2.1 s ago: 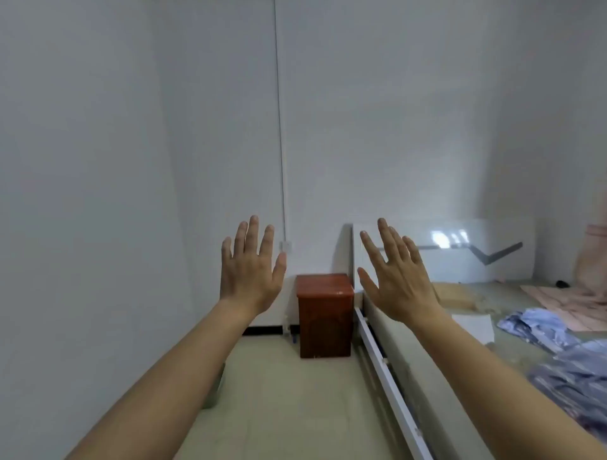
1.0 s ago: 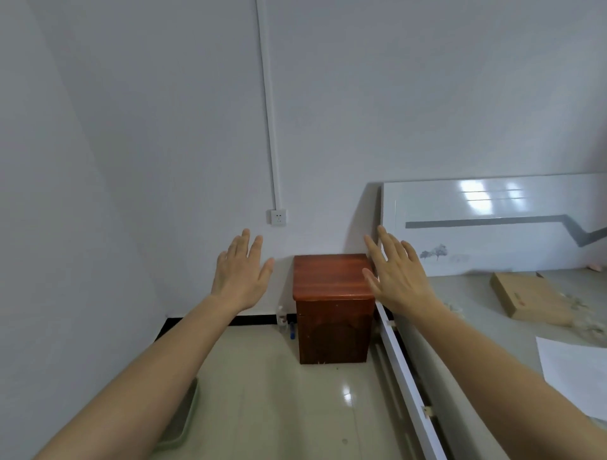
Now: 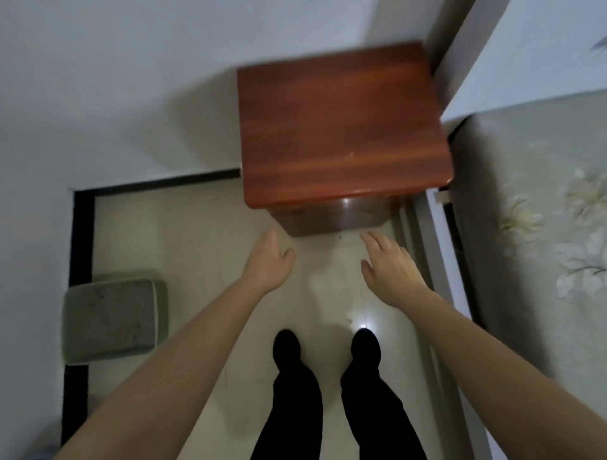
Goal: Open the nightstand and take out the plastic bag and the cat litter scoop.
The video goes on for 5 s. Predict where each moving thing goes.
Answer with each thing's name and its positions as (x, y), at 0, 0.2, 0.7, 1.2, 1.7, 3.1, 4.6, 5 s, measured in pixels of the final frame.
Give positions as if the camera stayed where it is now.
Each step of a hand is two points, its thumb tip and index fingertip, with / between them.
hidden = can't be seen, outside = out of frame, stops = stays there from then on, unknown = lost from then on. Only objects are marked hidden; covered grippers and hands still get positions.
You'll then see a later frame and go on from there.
red-brown wooden nightstand door: (337, 221) (337, 221) (330, 213) (332, 218) (359, 241) (401, 217) stops
translucent plastic bag with red print: hidden hidden hidden hidden (315, 205) (315, 205) (305, 212) (300, 217)
left hand: (289, 249)/(273, 224) (285, 242)/(277, 218) (279, 226)/(270, 210) (269, 233)/(274, 225) (300, 285)/(315, 277) (351, 247)/(353, 237) (303, 229)/(303, 221) (294, 233)/(294, 222)
right hand: (365, 259)/(364, 229) (341, 258)/(346, 228) (334, 235)/(336, 205) (330, 228)/(337, 211) (342, 256)/(348, 249) (404, 271)/(404, 248) (327, 197)/(329, 190) (309, 191)/(315, 186)

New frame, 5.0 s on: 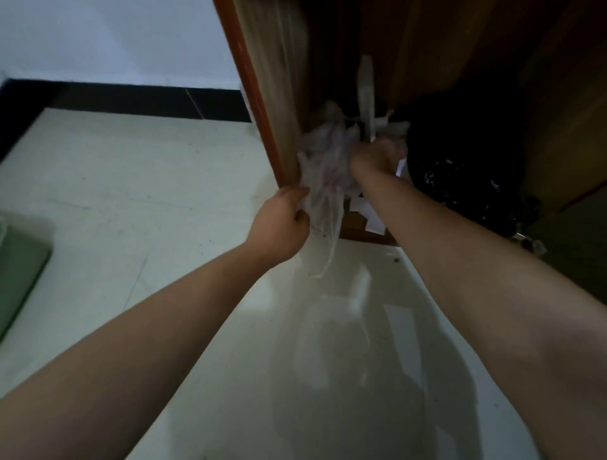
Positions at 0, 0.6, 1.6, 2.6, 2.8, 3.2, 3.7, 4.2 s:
red-brown wooden nightstand door: (579, 242) (579, 242) hidden outside outside (430, 231) (435, 165) (466, 137)
translucent plastic bag with red print: (324, 175) (166, 244) outside hidden hidden hidden hidden hidden
white slotted litter scoop: (367, 109) (250, 216) (21, 374) stops
left hand: (300, 207)/(307, 184) (97, 312)/(108, 266) outside (318, 177)/(282, 97) (311, 185)/(279, 109) (346, 232)/(384, 226) (234, 123)/(249, 85) (257, 118)/(222, 31)
right hand: (360, 139)/(373, 142) (208, 282)/(228, 279) (42, 404)/(58, 374) unknown

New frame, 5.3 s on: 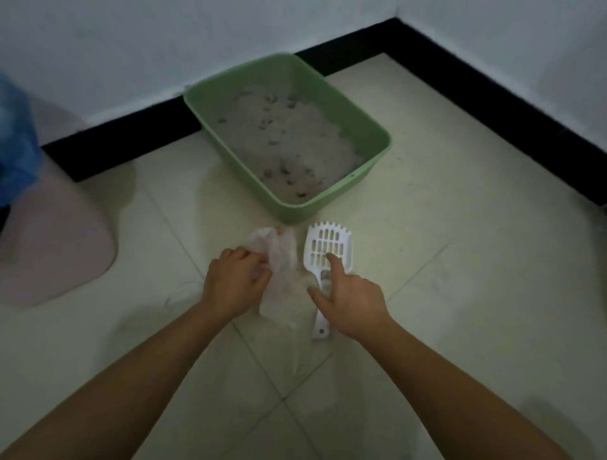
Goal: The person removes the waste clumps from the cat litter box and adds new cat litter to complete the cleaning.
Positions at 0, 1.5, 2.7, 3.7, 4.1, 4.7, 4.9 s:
translucent plastic bag with red print: (277, 267) (188, 252) (213, 264) (222, 264) (228, 274) (230, 268) (216, 258)
left hand: (269, 271)/(265, 265) (161, 226)/(171, 252) (188, 273)/(190, 275) (224, 285)/(191, 247) (237, 299)/(190, 261) (193, 252)/(174, 268) (190, 261)/(171, 280)
right hand: (312, 283)/(330, 252) (222, 230)/(190, 220) (239, 246)/(218, 236) (242, 273)/(231, 221) (249, 284)/(229, 228) (283, 283)/(269, 269) (320, 309)/(297, 292)

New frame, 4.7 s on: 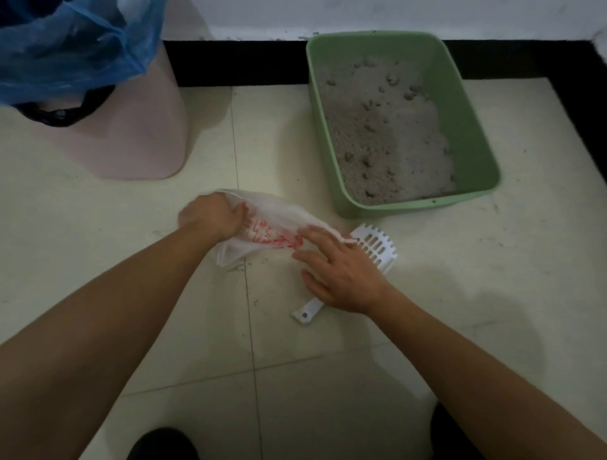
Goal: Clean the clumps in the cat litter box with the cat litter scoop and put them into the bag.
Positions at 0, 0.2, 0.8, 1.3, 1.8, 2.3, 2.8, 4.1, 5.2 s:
translucent plastic bag with red print: (266, 229) (258, 213) (258, 208) (235, 202) stops
white slotted litter scoop: (368, 252) (368, 260) (369, 168) (464, 58) (472, 115) (462, 128) (431, 139) (411, 94) (399, 125)
bunch of gray litter clumps: hidden hidden hidden hidden hidden hidden hidden (381, 106) (365, 147)
left hand: (241, 199)/(219, 204) (234, 206)/(212, 214) (232, 149)/(218, 182) (332, 120)/(307, 126) (332, 131)/(318, 125) (327, 130)/(315, 122) (327, 129)/(314, 120) (325, 130)/(312, 121) (322, 129)/(319, 132)
right hand: (305, 271)/(299, 250) (326, 312)/(313, 285) (359, 83)/(359, 114) (457, 89)/(425, 88) (455, 128)/(467, 140) (455, 126)/(469, 125) (427, 147)/(465, 149) (396, 117)/(410, 144) (389, 145)/(414, 158)

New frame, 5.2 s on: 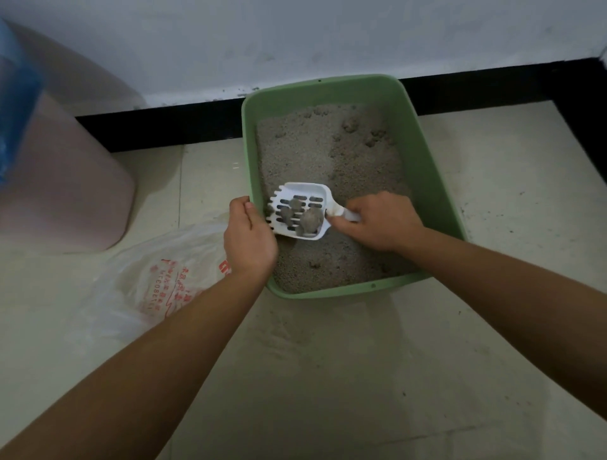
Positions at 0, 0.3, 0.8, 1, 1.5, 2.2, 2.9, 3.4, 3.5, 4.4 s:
translucent plastic bag with red print: (159, 285) (159, 285) (159, 285) (153, 267) (187, 280) (194, 290) (172, 276) stops
white slotted litter scoop: (307, 211) (305, 211) (307, 209) (314, 194) (184, 218) (156, 231) (353, 218) (341, 222) (353, 219) (311, 209)
bunch of gray litter clumps: (302, 216) (298, 214) (297, 207) (306, 190) (170, 220) (154, 301) stops
left hand: (245, 202)/(252, 201) (244, 204)/(253, 210) (246, 200)/(253, 212) (234, 199)/(239, 192) (130, 281)/(103, 253) (128, 280)/(124, 272) (253, 209)/(263, 212) (248, 209)/(251, 200) stops
right hand: (329, 212)/(365, 223) (330, 214)/(362, 226) (331, 211)/(363, 228) (339, 200)/(368, 222) (209, 219)/(260, 238) (171, 236)/(206, 210) (365, 199)/(406, 199) (359, 205)/(390, 207) (368, 195)/(399, 198) (317, 204)/(332, 221)

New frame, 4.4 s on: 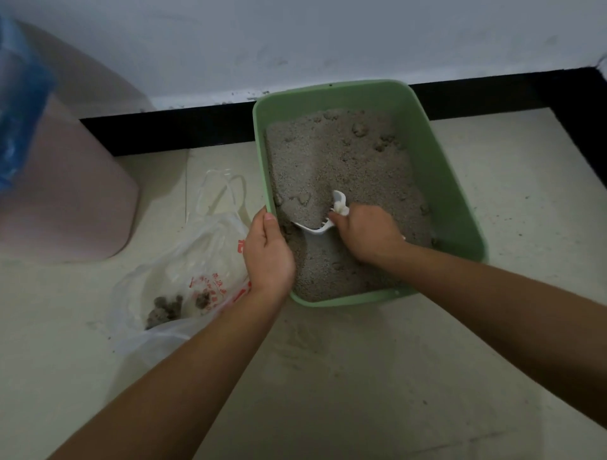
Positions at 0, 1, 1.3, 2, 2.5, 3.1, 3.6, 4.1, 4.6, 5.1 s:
translucent plastic bag with red print: (185, 285) (185, 285) (185, 285) (223, 289) (205, 296) (179, 281) stops
white slotted litter scoop: (325, 214) (324, 196) (323, 211) (305, 199) (186, 254) (349, 146) (394, 161) (403, 125) (373, 141) (358, 139)
left hand: (266, 214)/(268, 204) (264, 213)/(262, 204) (272, 214)/(286, 211) (230, 217)/(240, 217) (134, 281)/(131, 256) (232, 209)/(223, 195) (269, 203)/(270, 201) (268, 204)/(262, 192) stops
right hand: (332, 209)/(347, 226) (342, 218)/(350, 223) (346, 230)/(354, 234) (333, 216)/(343, 224) (231, 247)/(220, 230) (371, 147)/(387, 161) (427, 171)/(437, 168) (413, 137)/(425, 136) (377, 146)/(382, 162) (371, 157)/(371, 152)

